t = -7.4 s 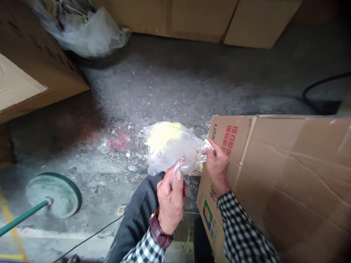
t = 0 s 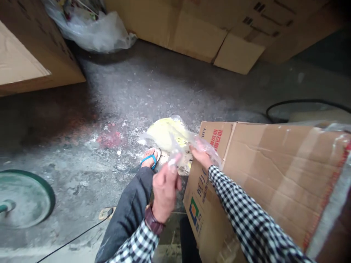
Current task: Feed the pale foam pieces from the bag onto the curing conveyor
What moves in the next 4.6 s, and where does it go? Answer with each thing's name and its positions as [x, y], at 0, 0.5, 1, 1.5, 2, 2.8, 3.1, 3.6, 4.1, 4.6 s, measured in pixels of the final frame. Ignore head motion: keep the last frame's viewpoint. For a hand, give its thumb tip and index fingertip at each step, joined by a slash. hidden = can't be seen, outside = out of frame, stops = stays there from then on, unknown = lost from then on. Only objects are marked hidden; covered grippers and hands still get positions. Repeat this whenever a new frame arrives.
clear plastic bag: [173, 140] [186, 147] [190, 143] [193, 146] [194, 148] [197, 142] [199, 142] [198, 142] [199, 137] [198, 136]
left hand: [174, 167]/[180, 157] [176, 161]/[175, 148] [178, 155]/[176, 143] [182, 158]/[180, 148] [180, 163]/[174, 146] [185, 167]/[175, 151] [184, 162]/[171, 143] [187, 163]/[174, 146] [191, 165]/[183, 149] [192, 166]/[183, 150]

